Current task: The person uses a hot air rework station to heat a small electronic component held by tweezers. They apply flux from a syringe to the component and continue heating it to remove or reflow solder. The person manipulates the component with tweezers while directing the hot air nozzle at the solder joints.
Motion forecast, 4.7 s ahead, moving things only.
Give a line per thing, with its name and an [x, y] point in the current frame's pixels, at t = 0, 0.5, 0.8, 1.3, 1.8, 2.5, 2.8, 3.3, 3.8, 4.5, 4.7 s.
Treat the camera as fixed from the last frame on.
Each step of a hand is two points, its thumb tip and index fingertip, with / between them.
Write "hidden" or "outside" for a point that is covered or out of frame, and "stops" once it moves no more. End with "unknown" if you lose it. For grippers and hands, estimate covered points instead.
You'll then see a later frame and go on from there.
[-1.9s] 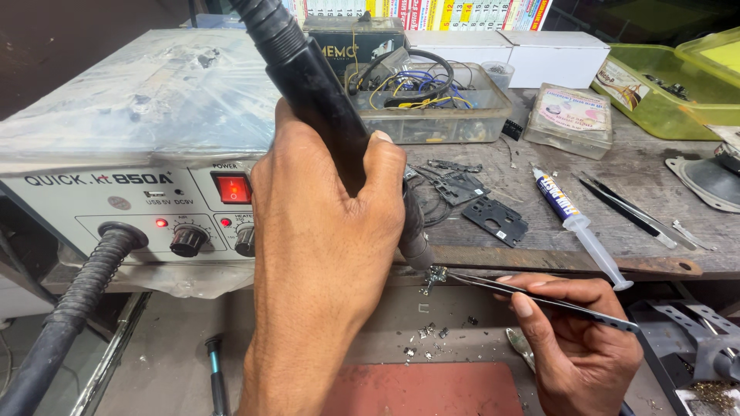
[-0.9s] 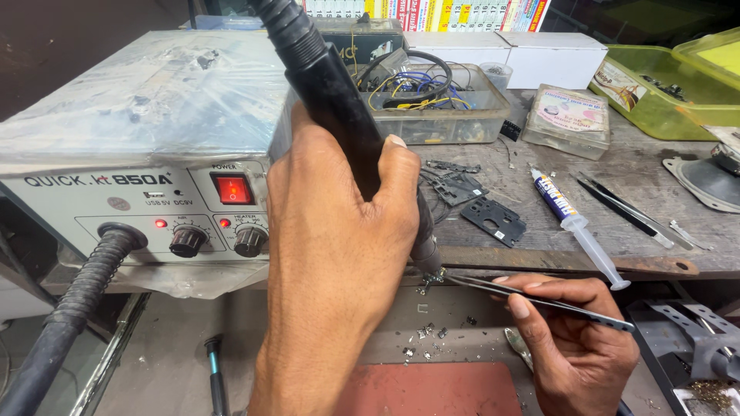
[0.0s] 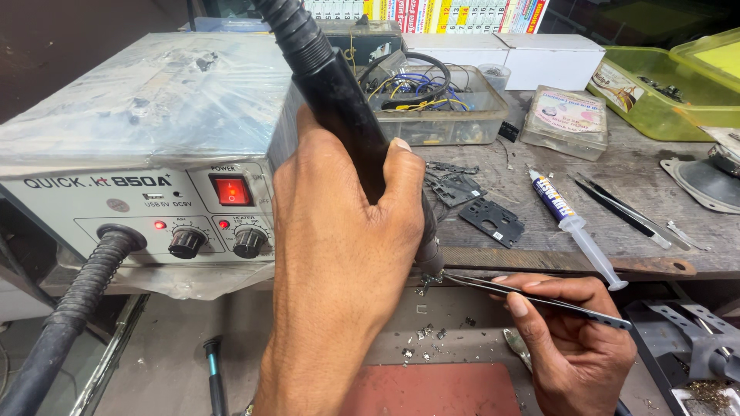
black hot air gun handpiece: [365, 148] [365, 148] [365, 148] [351, 145] [339, 141] [339, 140] [340, 140] [332, 142] [322, 145] [277, 288] [279, 294]
metal tweezers with perforated handle: [538, 299] [536, 303] [536, 303] [535, 306] [541, 294] [532, 291] [540, 293] [551, 297] [562, 297] [568, 302] [573, 301]
small L-shaped circuit board: [431, 280] [431, 280] [431, 280] [431, 280] [431, 280] [439, 279] [444, 285] [455, 291] [463, 296] [469, 305] [475, 301]
left hand: [398, 138]/[368, 131] [396, 136]/[369, 132] [396, 136]/[369, 134] [386, 131]/[353, 124] [376, 129]/[344, 127] [379, 131]/[344, 125] [378, 132]/[345, 130] [372, 134]/[341, 122] [366, 135]/[334, 141] [290, 265]/[260, 255] [282, 278]/[264, 264]
right hand: [517, 298]/[532, 290] [515, 302]/[529, 294] [516, 302]/[531, 292] [520, 302]/[529, 296] [531, 292]/[540, 284] [520, 288]/[524, 285] [533, 293]/[542, 284] [546, 297]/[558, 284] [551, 296]/[568, 285] [556, 299]/[573, 291] [562, 299]/[578, 289]

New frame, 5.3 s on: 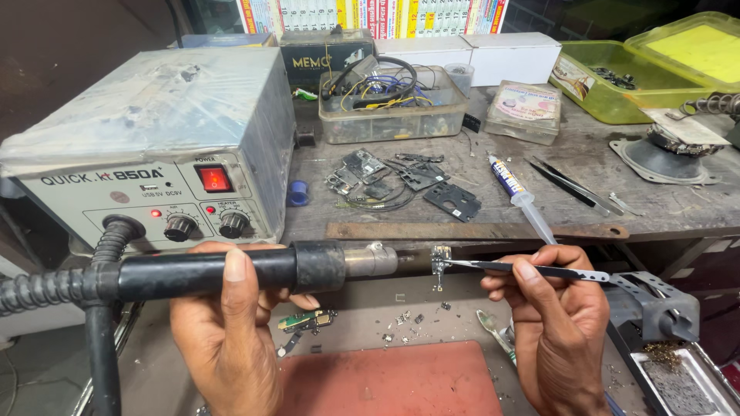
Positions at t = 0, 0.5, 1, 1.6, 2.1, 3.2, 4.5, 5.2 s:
black hot air gun handpiece: [264, 269] [267, 279] [262, 295] [229, 296] [223, 306] [207, 308] [227, 305] [228, 304]
metal tweezers with perforated handle: [526, 269] [520, 278] [510, 287] [454, 343] [449, 357] [453, 361] [436, 362] [434, 360]
small L-shaped circuit board: [441, 262] [434, 272] [430, 283] [412, 293] [412, 307] [415, 314] [398, 315] [397, 314]
left hand: [236, 260]/[255, 255] [237, 273]/[251, 266] [228, 286]/[254, 277] [185, 292]/[205, 278] [175, 295]/[193, 284] [157, 297]/[172, 284] [183, 291]/[197, 277] [188, 289]/[200, 278]
right hand: [526, 266]/[532, 260] [517, 277]/[525, 269] [511, 288]/[517, 277] [467, 383]/[451, 353] [459, 394]/[449, 365] [462, 390]/[465, 343] [440, 385]/[444, 355] [438, 384]/[437, 355]

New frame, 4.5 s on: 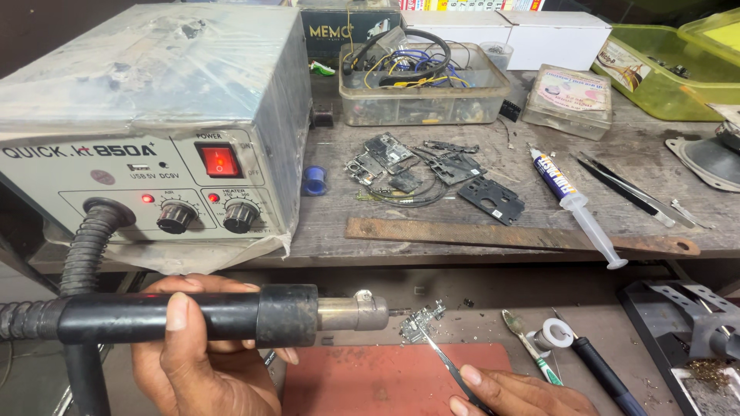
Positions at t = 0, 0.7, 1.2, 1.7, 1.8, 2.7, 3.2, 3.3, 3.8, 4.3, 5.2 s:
right hand: [463, 405]/[471, 374] [464, 406]/[466, 375] [462, 406]/[469, 376] [455, 402]/[466, 373] [458, 402]/[469, 376] [464, 410]/[463, 385] [456, 408]/[467, 379] [458, 408]/[467, 379] [458, 410]/[465, 381] [457, 415]/[460, 385] [478, 415]/[464, 392]

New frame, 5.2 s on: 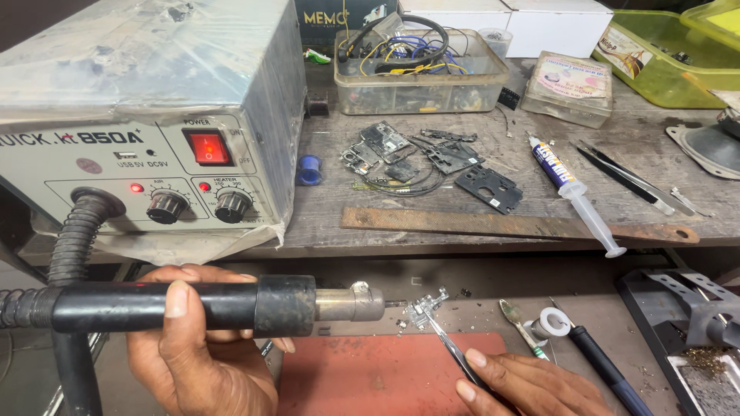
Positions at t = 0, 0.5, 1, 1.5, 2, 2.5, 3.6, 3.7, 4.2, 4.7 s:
black hot air gun handpiece: [225, 306] [226, 301] [249, 322] [249, 334] [231, 333] [192, 346] [193, 335] [197, 326] [239, 300] [242, 273]
metal tweezers with perforated handle: [465, 364] [487, 344] [519, 361] [514, 372] [492, 380] [424, 364] [396, 333] [391, 331] [438, 388] [439, 390]
small L-shaped circuit board: [423, 309] [425, 304] [425, 304] [425, 304] [406, 319] [360, 319] [363, 326] [363, 335] stops
left hand: [175, 290]/[189, 268] [181, 286]/[201, 276] [210, 311]/[234, 306] [206, 321]/[231, 311] [194, 318]/[218, 318] [151, 334]/[173, 326] [148, 333]/[163, 318] [154, 328]/[169, 311] [161, 316]/[223, 285] [152, 277]/[215, 277]
right hand: [476, 405]/[463, 382] [501, 369]/[497, 350] [491, 350]/[490, 336] [487, 365]/[485, 348] [472, 374]/[470, 355] [431, 384]/[422, 368] [398, 351]/[386, 328] [403, 358]/[393, 330] [440, 400]/[417, 381] [433, 397]/[418, 383]

